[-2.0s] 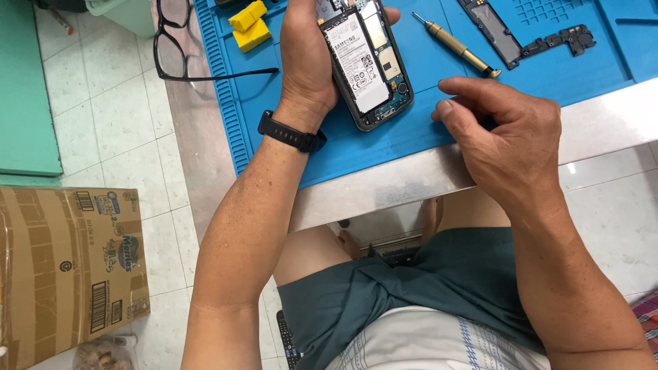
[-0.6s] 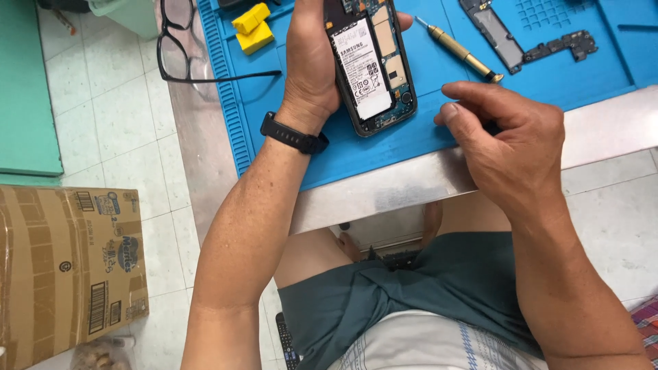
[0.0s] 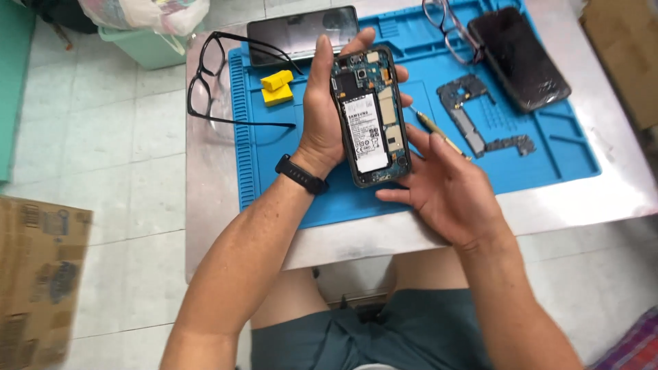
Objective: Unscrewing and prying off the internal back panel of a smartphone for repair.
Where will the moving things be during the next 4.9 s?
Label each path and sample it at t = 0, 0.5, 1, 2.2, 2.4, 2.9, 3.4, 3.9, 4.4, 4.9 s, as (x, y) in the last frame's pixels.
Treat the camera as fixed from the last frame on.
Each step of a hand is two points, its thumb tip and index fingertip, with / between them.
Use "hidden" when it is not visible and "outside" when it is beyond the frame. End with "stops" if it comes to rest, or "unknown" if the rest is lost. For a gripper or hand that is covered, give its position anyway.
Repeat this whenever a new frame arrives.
opened Samsung smartphone with exposed battery: (370, 116) (380, 110) (399, 108) (372, 132) (382, 138) (385, 126) (386, 124) (376, 120) (377, 119) (375, 111)
left hand: (323, 45)/(377, 38) (330, 52)/(378, 40) (360, 59)/(394, 70) (337, 57)/(383, 49) (345, 61)/(394, 57) (334, 56)/(411, 71) (334, 55)/(422, 79) (329, 52)/(408, 84) (331, 47)/(415, 64) (317, 40)/(403, 48)
right hand: (431, 136)/(396, 125) (417, 151)/(410, 120) (435, 154)/(425, 124) (414, 169)/(407, 142) (416, 169)/(409, 139) (424, 159)/(420, 132) (425, 159)/(420, 134) (422, 158)/(413, 135) (423, 158)/(413, 134) (411, 157)/(404, 135)

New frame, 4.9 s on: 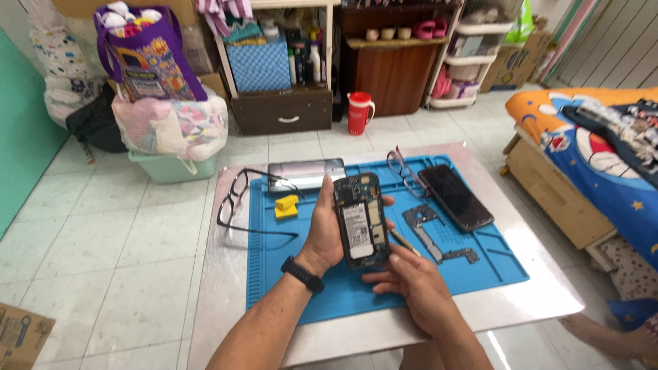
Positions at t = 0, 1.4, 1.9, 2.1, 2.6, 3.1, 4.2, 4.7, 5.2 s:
opened Samsung smartphone with exposed battery: (362, 222) (368, 222) (368, 224) (366, 224) (361, 224) (372, 233) (390, 228) (385, 230) (392, 232)
left hand: (326, 178)/(379, 185) (337, 185)/(384, 194) (338, 186)/(384, 200) (337, 185)/(380, 199) (332, 187)/(351, 189) (347, 193)/(369, 206) (374, 202)/(377, 178) (390, 239)/(382, 209) (396, 252)/(384, 216)
right hand: (390, 256)/(383, 241) (402, 256)/(384, 244) (402, 259)/(387, 242) (398, 260)/(390, 241) (393, 263)/(387, 241) (383, 252)/(373, 234) (395, 250)/(383, 231) (397, 246)/(386, 229) (408, 240)/(400, 223)

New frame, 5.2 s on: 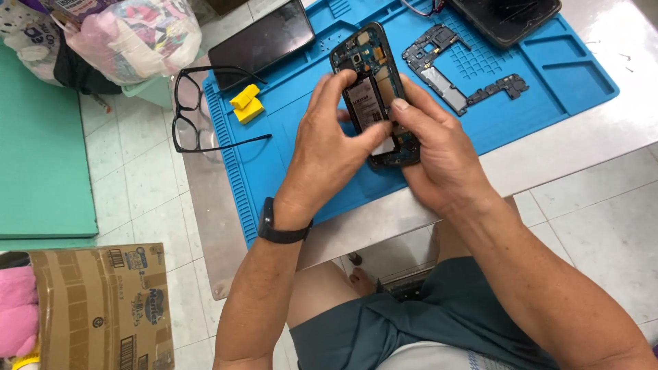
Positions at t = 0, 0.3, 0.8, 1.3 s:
opened Samsung smartphone with exposed battery: (375, 97) (367, 95) (357, 99) (378, 97)
left hand: (384, 126)/(358, 77) (368, 104)/(349, 81) (359, 104)/(344, 93) (326, 82)/(316, 64)
right hand: (397, 103)/(391, 76) (390, 108)/(384, 75) (383, 117)/(379, 79) (409, 94)/(402, 71)

